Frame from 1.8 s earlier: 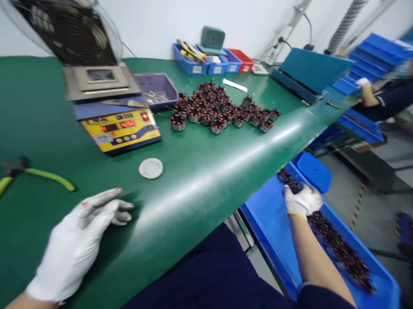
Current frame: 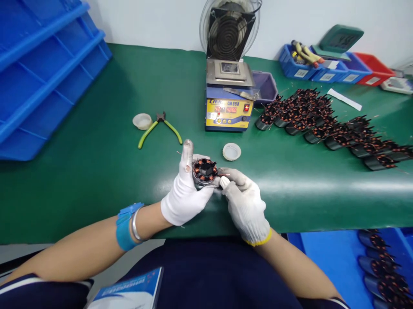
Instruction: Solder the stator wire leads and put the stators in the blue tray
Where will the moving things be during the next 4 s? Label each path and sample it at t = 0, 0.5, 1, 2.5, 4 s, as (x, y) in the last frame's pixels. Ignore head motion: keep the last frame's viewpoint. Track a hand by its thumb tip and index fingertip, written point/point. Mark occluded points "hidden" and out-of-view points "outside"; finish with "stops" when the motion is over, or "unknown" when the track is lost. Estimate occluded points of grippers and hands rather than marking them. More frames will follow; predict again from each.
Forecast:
copper-wound stator: (205, 172) (211, 227) (212, 201) (237, 181) (248, 149)
left hand: (218, 180)/(192, 140) (200, 146)/(209, 166) (210, 159)/(212, 186) (211, 172)/(210, 167) (210, 167)/(208, 172)
right hand: (218, 179)/(214, 174) (211, 212)/(210, 213) (217, 187)/(217, 191) (240, 186)/(237, 165) (248, 160)/(246, 142)

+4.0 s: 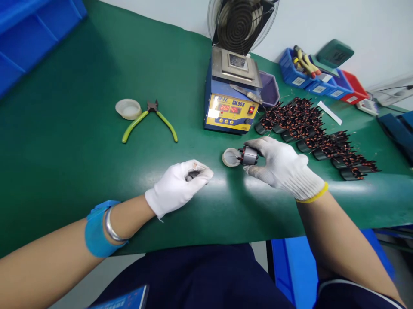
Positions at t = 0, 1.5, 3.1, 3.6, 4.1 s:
copper-wound stator: (249, 155) (274, 12) (355, 251) hidden hidden
copper-wound stator: hidden hidden hidden (324, 156) (221, 206)
left hand: (212, 174)/(208, 178) (211, 172)/(210, 176) (204, 169)/(198, 164) (223, 174)/(207, 167) (234, 234)/(232, 184)
right hand: (249, 167)/(247, 147) (254, 26)/(273, 35) (348, 235)/(367, 241) (315, 154)/(320, 153) (228, 215)/(224, 195)

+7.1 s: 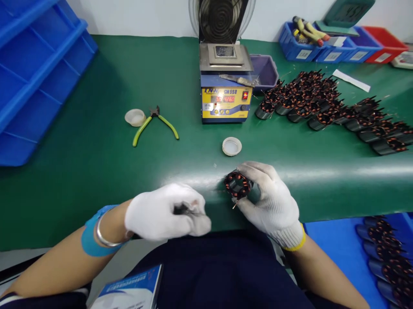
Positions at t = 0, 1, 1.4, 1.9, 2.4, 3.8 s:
copper-wound stator: (238, 185) (257, 161) (248, 149) (249, 142) (250, 142) (246, 9)
right hand: (241, 190)/(234, 172) (250, 171)/(254, 150) (249, 159)/(244, 140) (248, 154)/(246, 136) (250, 153)/(247, 133) (241, 37)/(246, 12)

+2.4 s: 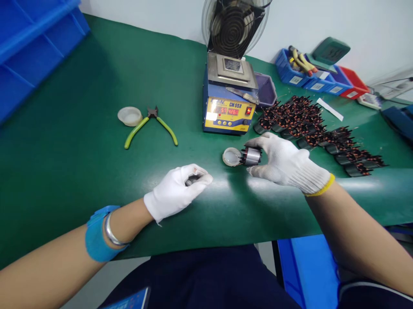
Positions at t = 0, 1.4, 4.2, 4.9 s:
copper-wound stator: (252, 156) (261, 33) hidden hidden
copper-wound stator: hidden hidden (226, 184) (255, 201)
left hand: (211, 178)/(207, 181) (218, 184)/(216, 190) (225, 151)/(240, 180) (212, 158)/(193, 180)
right hand: (252, 168)/(248, 146) (253, 56)/(260, 35) (233, 199)/(236, 161) (263, 191)/(256, 194)

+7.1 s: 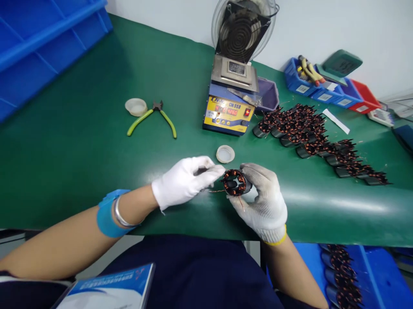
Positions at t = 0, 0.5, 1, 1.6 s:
copper-wound stator: (236, 182) (242, 179) (243, 169) (238, 155)
left hand: (223, 174)/(215, 179) (218, 161)/(207, 162) (202, 134)/(196, 150) (211, 149)/(204, 155)
right hand: (233, 190)/(239, 171) (232, 188)/(241, 172) (236, 177)/(240, 164) (241, 165)/(236, 145)

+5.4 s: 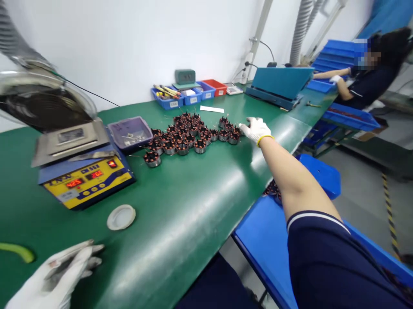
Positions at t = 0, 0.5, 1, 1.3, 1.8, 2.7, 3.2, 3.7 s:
bunch of copper-wound stators: (230, 133) (231, 137) (207, 180) (192, 190) stops
copper-wound stator: hidden hidden (228, 149) (225, 152) (200, 163) stops
bunch of copper-wound stators: hidden hidden (208, 137) (208, 137) (208, 137) (205, 155) (204, 159) (204, 159)
bunch of copper-wound stators: (188, 122) (188, 122) (188, 122) (188, 122) (188, 122) (188, 122) (186, 128) (193, 139)
right hand: (240, 125)/(249, 119) (219, 129)/(223, 126) (195, 160)/(199, 146) (220, 152)/(221, 147) (226, 140)/(226, 137) (197, 143)/(198, 137) (168, 121)/(178, 118) (172, 134)/(177, 130)

